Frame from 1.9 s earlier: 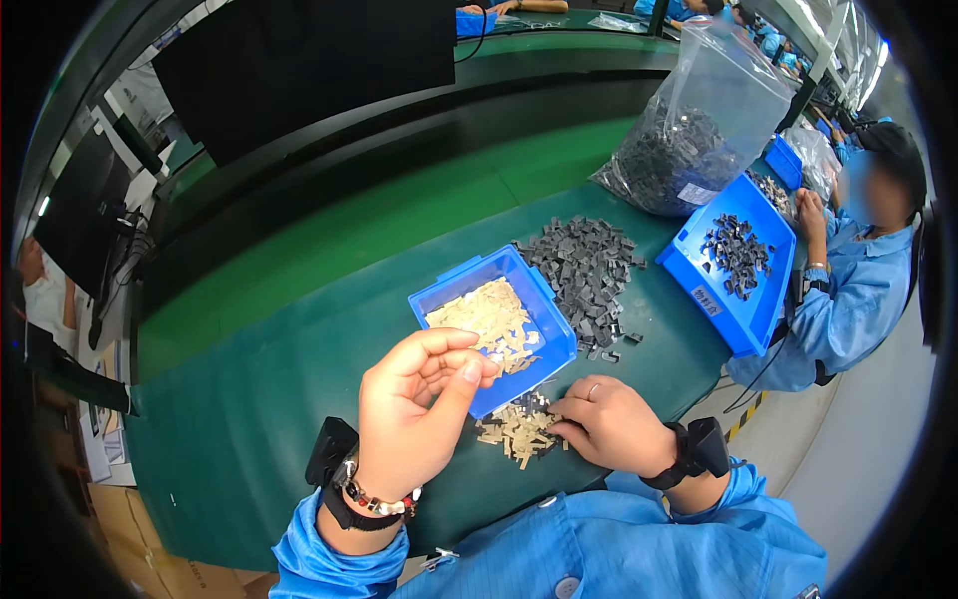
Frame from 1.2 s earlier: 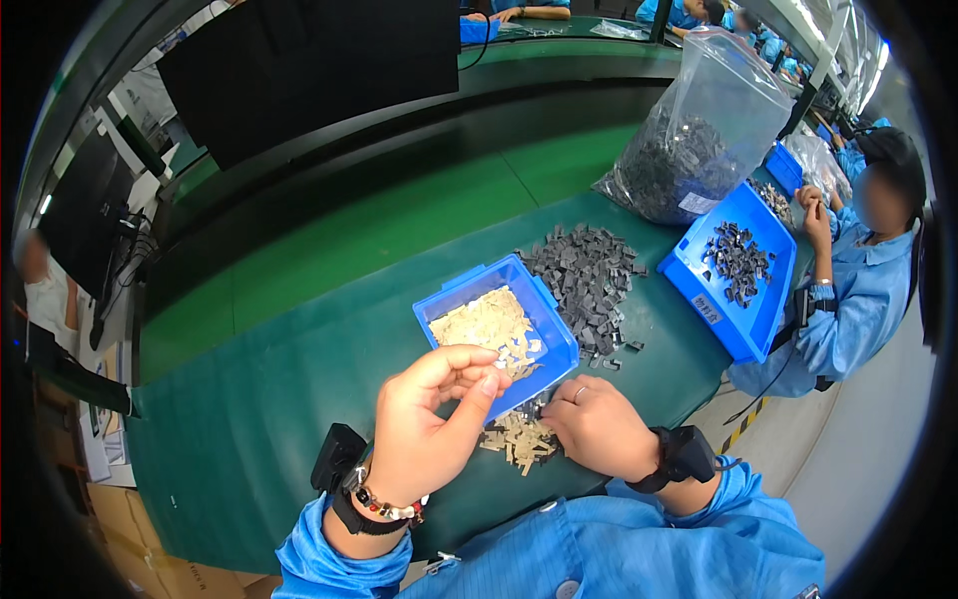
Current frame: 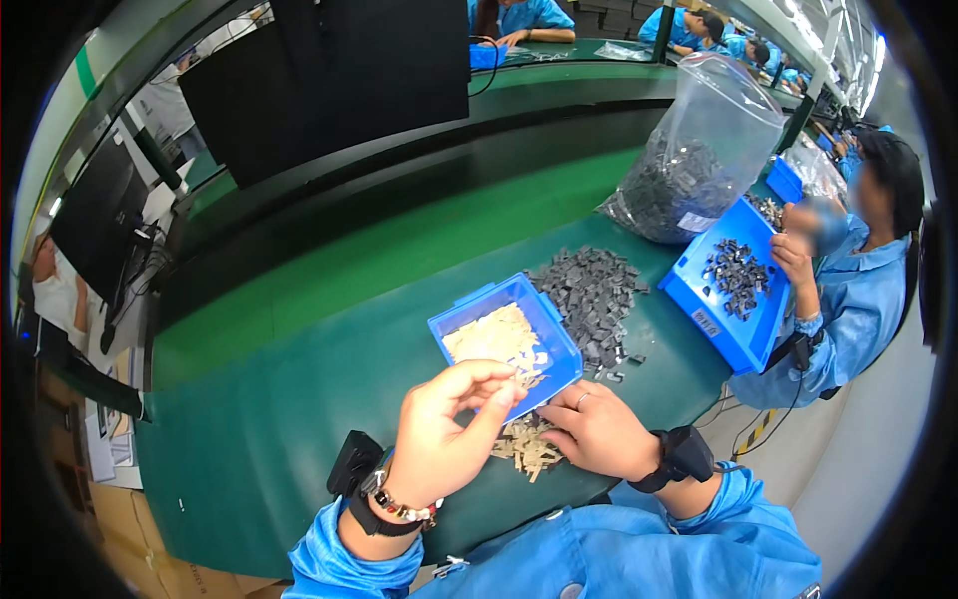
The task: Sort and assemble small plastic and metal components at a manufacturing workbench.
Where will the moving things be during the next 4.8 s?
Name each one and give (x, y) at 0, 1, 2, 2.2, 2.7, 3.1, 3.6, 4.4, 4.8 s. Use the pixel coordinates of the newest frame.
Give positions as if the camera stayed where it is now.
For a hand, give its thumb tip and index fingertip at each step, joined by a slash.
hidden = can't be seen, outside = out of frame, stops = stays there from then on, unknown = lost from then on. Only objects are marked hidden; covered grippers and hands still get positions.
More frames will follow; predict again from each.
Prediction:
small flexible adhesive strip with tan backing: hidden (545, 424) (504, 376) (502, 378) (497, 376) (494, 369) (498, 373) (503, 378) (498, 388)
right hand: (547, 438)/(542, 415) (545, 431)/(547, 422) (523, 389)/(511, 376) (521, 387)/(510, 372) (516, 384)/(507, 376) (530, 360)/(516, 351) (510, 383)/(502, 377) (514, 386)/(507, 384) (516, 394)/(508, 391)

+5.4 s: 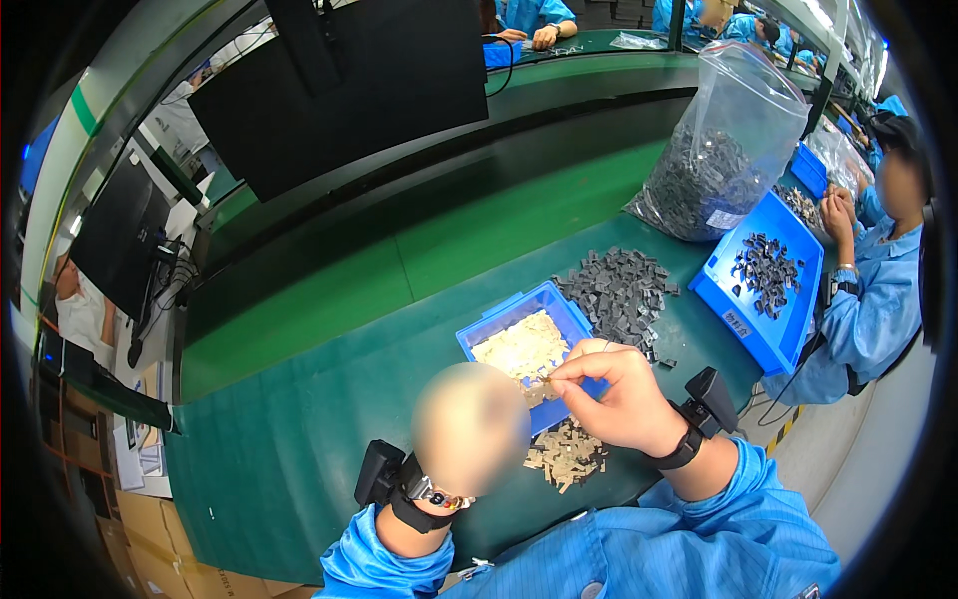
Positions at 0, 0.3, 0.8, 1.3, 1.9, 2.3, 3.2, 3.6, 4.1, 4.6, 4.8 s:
small flexible adhesive strip with tan backing: (526, 384) (525, 378) (528, 402) (527, 387) (590, 402) (577, 422) (562, 404) (559, 407) hidden hidden hidden
small dark gray plastic housing: hidden hidden hidden hidden (653, 382) (583, 424) (570, 402) (568, 405) (558, 418) (550, 428) (545, 432)
left hand: (509, 389)/(514, 384) (505, 388)/(517, 376) (524, 398)/(530, 402) (523, 395)/(528, 396) (563, 423)/(585, 405) (555, 434)/(575, 421) (533, 413)/(547, 407) (535, 415)/(547, 411) (538, 424)/(551, 420) (535, 423)/(546, 418) (528, 424)/(536, 417)
right hand: (557, 389)/(550, 384) (564, 389)/(548, 381) (562, 403)/(559, 393) (617, 377)/(620, 372) (657, 395)/(650, 349) (592, 420)/(566, 383) (573, 414)/(570, 414) (570, 419)/(569, 418) (565, 425)/(571, 426) (561, 428)/(558, 415) (549, 448)/(542, 418)

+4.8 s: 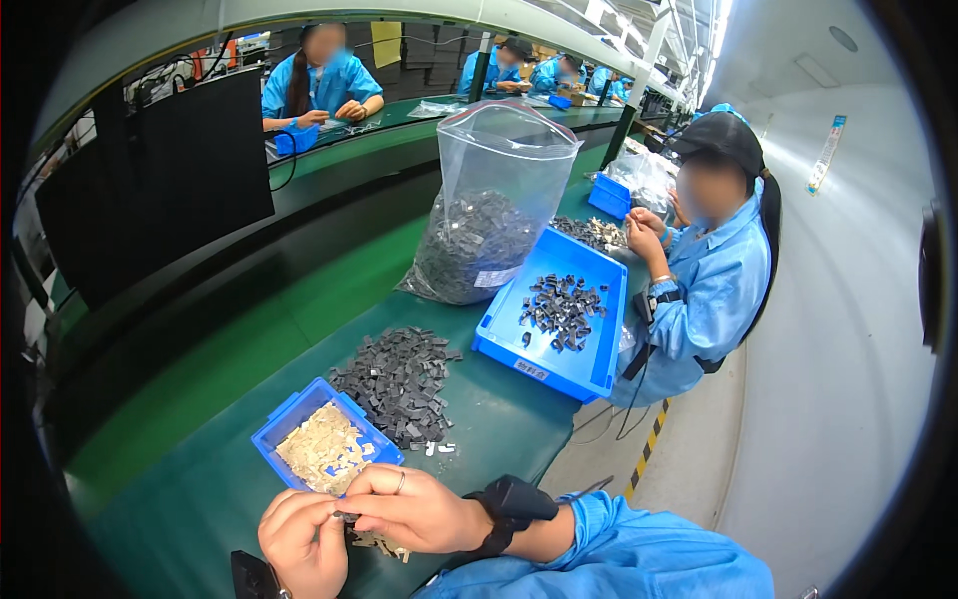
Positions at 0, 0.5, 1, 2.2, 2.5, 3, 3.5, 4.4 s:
small flexible adhesive strip with tan backing: hidden hidden hidden hidden hidden (330, 460) (305, 461) (306, 461)
left hand: (331, 511)/(335, 504) (359, 515)/(342, 531) (340, 508)/(326, 522) (310, 492)/(299, 498) (305, 484)/(297, 493) (326, 478)/(326, 462) (307, 473)/(305, 461) (303, 471)/(303, 466)
right hand: (357, 529)/(338, 504) (389, 508)/(384, 495) (584, 325)/(580, 313) (399, 500)/(398, 486) (395, 494)/(393, 487) (336, 458)/(331, 455) (314, 460)/(305, 457) (334, 455)/(325, 448)

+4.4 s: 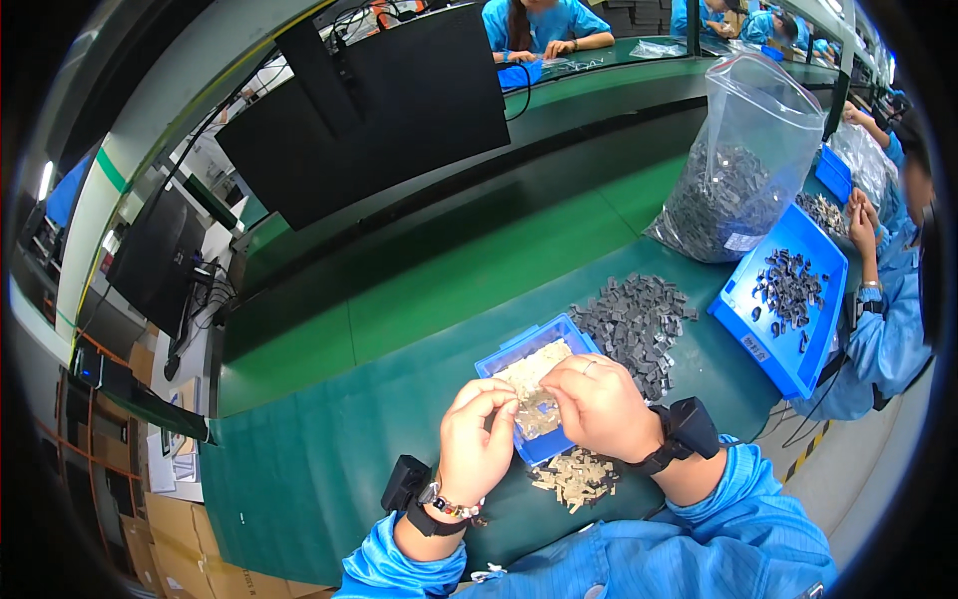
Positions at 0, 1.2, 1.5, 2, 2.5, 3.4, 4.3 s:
right hand: (552, 396)/(545, 387) (530, 417)/(518, 399) (531, 416)/(531, 406) (535, 414)/(530, 407) (534, 427)/(528, 416) (536, 425)/(528, 415) (546, 403)/(539, 380)

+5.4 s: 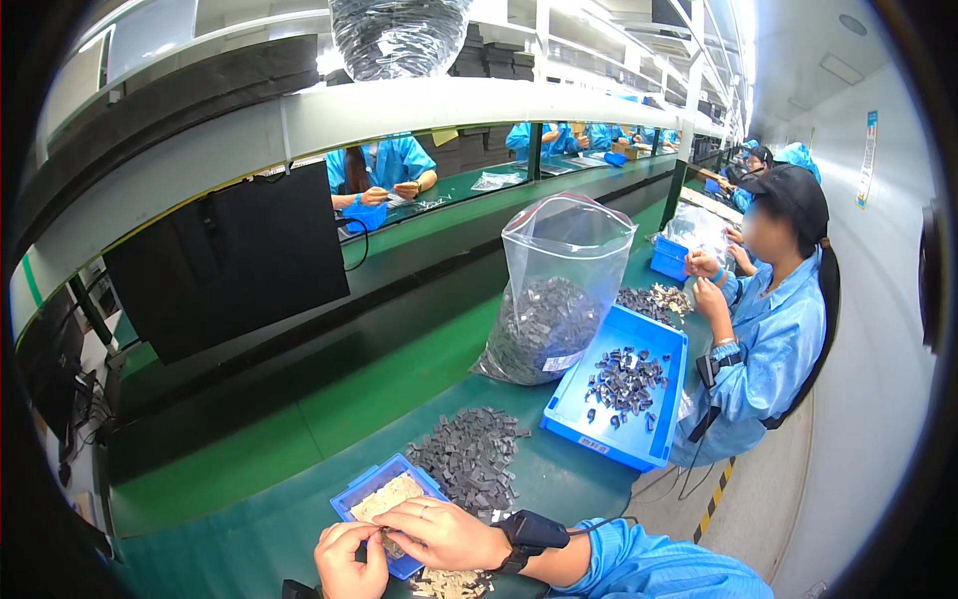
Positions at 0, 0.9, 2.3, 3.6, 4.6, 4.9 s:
small flexible adhesive strip with tan backing: (382, 529) (387, 532) (410, 535) (400, 540) stops
small dark gray plastic housing: hidden hidden (430, 477) (405, 536) (406, 543) (404, 546)
left hand: (374, 535)/(375, 528) (379, 541)/(381, 537) (402, 544)/(402, 532) (393, 549)/(391, 544) (392, 552)/(392, 550) (392, 555)/(391, 553)
right hand: (391, 539)/(379, 517) (399, 537)/(395, 530) (442, 475)/(440, 449) (413, 539)/(414, 540) (419, 550)/(414, 549) (411, 550)/(412, 550)

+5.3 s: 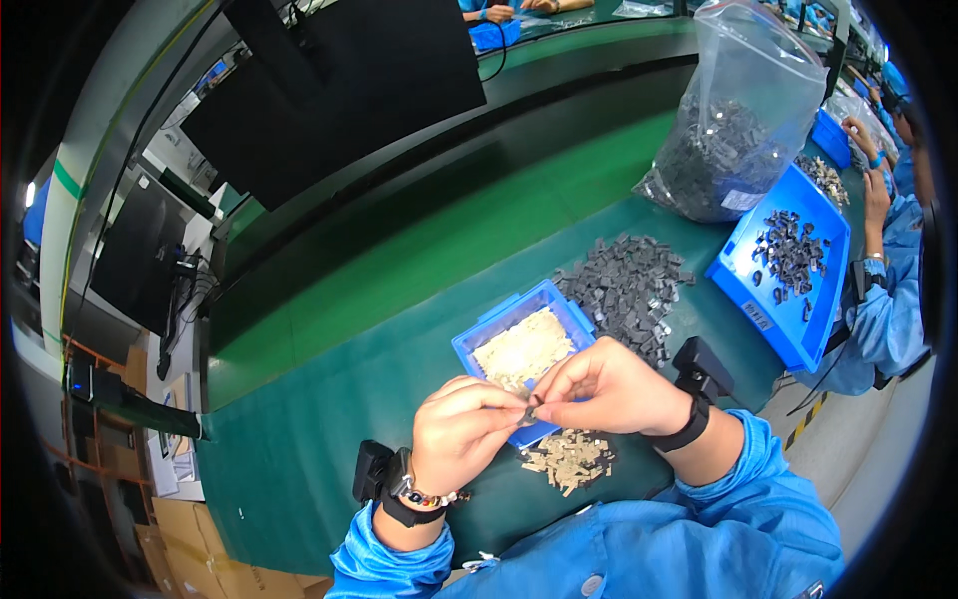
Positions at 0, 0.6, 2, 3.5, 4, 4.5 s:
small dark gray plastic housing: (531, 409) (507, 427) hidden hidden hidden hidden
left hand: (515, 420)/(513, 415) (501, 436)/(497, 421) (514, 445)/(501, 417) (477, 383)/(487, 353) stops
right hand: (534, 417)/(535, 418) (515, 435)/(512, 413) (546, 418)/(533, 402) (581, 455)/(575, 443) (570, 470)/(575, 457) (577, 453)/(583, 450)

